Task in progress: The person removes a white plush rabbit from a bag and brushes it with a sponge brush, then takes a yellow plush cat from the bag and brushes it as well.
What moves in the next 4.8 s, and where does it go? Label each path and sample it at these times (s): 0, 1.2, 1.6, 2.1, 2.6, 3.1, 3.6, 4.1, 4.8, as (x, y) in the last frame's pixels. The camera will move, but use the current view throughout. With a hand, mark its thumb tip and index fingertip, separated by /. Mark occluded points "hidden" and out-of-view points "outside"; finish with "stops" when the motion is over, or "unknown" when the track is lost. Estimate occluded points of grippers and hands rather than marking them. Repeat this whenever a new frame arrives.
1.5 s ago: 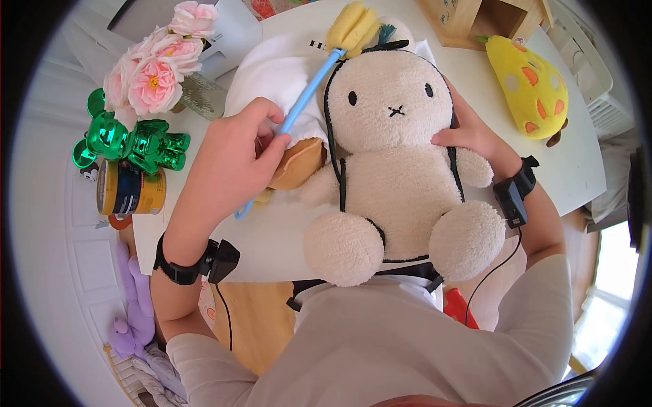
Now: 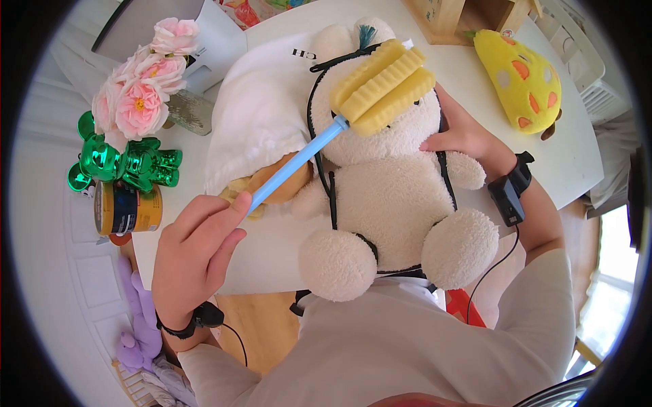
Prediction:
yellow sponge brush with blue handle: (326, 136) (365, 260) (249, 220) (242, 329) (271, 233) (203, 205) (322, 118) (103, 85) (318, 158)
left hand: (239, 233)/(248, 195) (230, 277)/(245, 259) (187, 287)/(182, 266) (193, 320)/(188, 309) (206, 283)/(209, 268) (182, 277)/(170, 262) (223, 208)/(226, 179) (192, 202)/(187, 178) (214, 216)/(219, 193)

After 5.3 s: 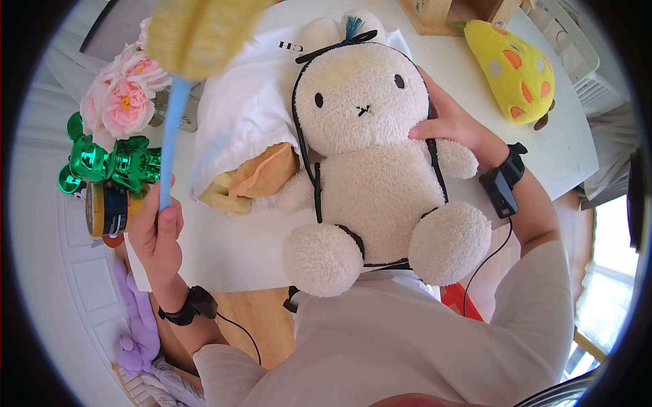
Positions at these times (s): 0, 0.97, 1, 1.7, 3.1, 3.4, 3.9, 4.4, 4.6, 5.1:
yellow sponge brush with blue handle: (178, 97) (192, 83) (127, 74) (139, 58) (321, 105) (322, 144) (251, 1) outside outside outside
white plush rabbit: (374, 163) (374, 160) (374, 161) hidden (376, 162) (376, 167) (370, 160) (374, 175) (411, 178) (433, 161)
left hand: (184, 209)/(184, 186) (168, 188)/(169, 169) (156, 188)/(158, 171) (182, 179)/(179, 176) (220, 193)/(216, 181) (213, 208)/(211, 193) (258, 174)/(273, 171) (270, 145)/(300, 137) (311, 127)/(346, 124) (264, 81)/(305, 66)

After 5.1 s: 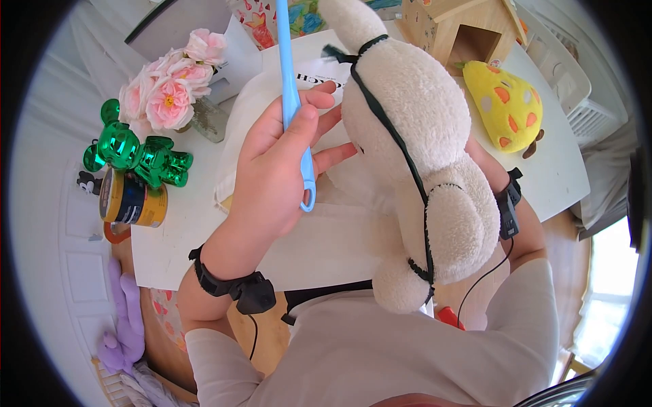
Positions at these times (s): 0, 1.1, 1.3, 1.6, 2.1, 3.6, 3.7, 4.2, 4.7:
yellow sponge brush with blue handle: (284, 31) (310, 48) (303, 92) (308, 129) (311, 106) (265, 77) (266, 77) (271, 76) (285, 69)
white plush rabbit: (423, 175) (371, 158) (370, 157) (368, 162) (368, 161) (346, 162) (346, 162) (349, 165) (341, 169)
left hand: (309, 104)/(335, 98) (237, 151)/(245, 124) (226, 174)/(231, 145) (219, 215)/(224, 186) (223, 196)/(232, 168) (258, 152)/(254, 130) stops
right hand: (434, 88)/(396, 86) (401, 136)/(408, 87) (400, 136)/(402, 88) (398, 139)/(398, 93) (398, 139)/(399, 96) (351, 126)/(327, 130) (357, 130)/(338, 139) (346, 132)/(326, 100) (366, 132)/(339, 98)

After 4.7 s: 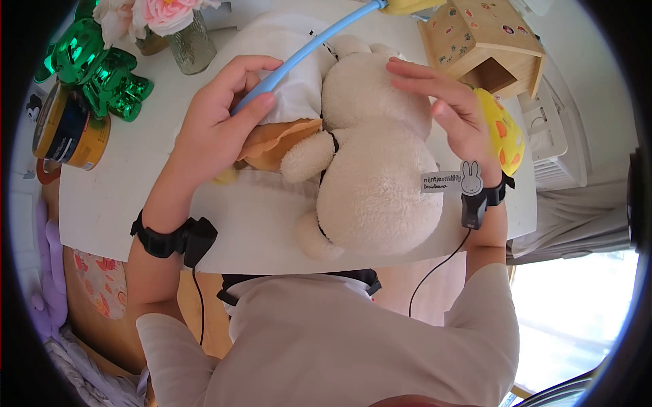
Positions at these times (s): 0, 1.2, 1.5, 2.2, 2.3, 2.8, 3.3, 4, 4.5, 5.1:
yellow sponge brush with blue handle: (357, 15) (319, 79) (294, 159) (222, 291) (183, 279) (296, 188) (162, 238) (294, 183) (363, 137) (362, 200)
white plush rabbit: (377, 151) (386, 146) (378, 164) (377, 151) (377, 152) (377, 146) (383, 150) (383, 145) (379, 169) (386, 149)
left hand: (271, 95)/(278, 70) (205, 183)/(212, 145) (200, 240)/(207, 205) (167, 306)/(164, 287) (153, 296)/(148, 274) (196, 257)/(205, 221) (141, 266)/(135, 236) (156, 224)/(179, 175) (180, 176)/(252, 121) (101, 271)/(206, 214)
right hand: (427, 124)/(401, 75) (429, 107)/(413, 113) (395, 112)/(390, 104) (386, 119)/(386, 115) (386, 120)/(386, 116) (396, 102)/(384, 80) (395, 118)/(384, 85) (397, 132)/(385, 87) (397, 135)/(384, 88) (399, 141)/(386, 88)

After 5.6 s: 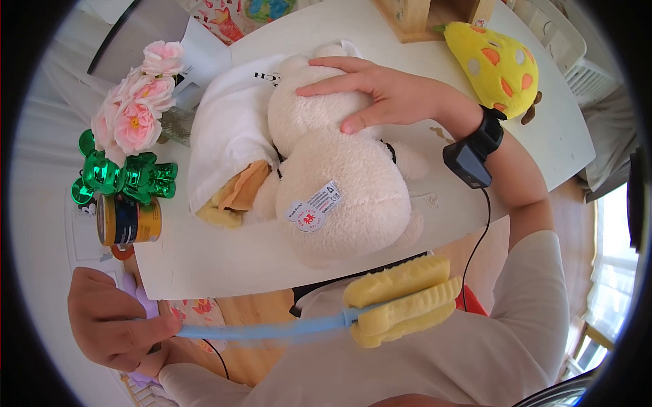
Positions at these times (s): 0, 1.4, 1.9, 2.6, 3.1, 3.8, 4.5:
yellow sponge brush with blue handle: (330, 323) (294, 283) (276, 248) (255, 271) (205, 170) (248, 104) (242, 52)
white plush rabbit: (336, 155) (328, 155) (326, 156) (324, 155) (324, 153) (329, 149) (318, 148)
left hand: (150, 327)/(170, 320) (207, 314)/(204, 292) (212, 296)/(211, 281) (206, 313)/(207, 304) (181, 267)/(181, 249) (195, 215)/(194, 189) (209, 153)/(213, 132)
right hand: (344, 134)/(307, 97) (346, 134)/(307, 96) (346, 139)/(306, 95) (346, 138)/(305, 96) (342, 134)/(307, 70) (345, 130)/(318, 66) (342, 118)/(303, 89)

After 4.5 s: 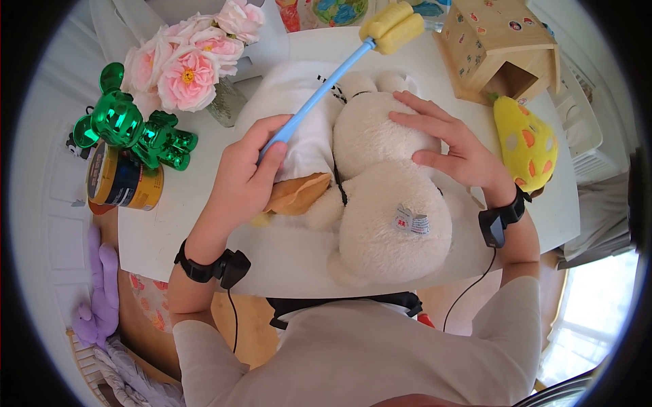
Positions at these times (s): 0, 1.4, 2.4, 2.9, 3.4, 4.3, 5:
yellow sponge brush with blue handle: (352, 59) (343, 50) stops
right hand: (417, 161)/(396, 123) (398, 87)/(410, 87) (416, 60)/(395, 69) (421, 62)/(401, 62) (425, 78)/(398, 57) (406, 68)/(395, 77) (422, 60)/(395, 64)

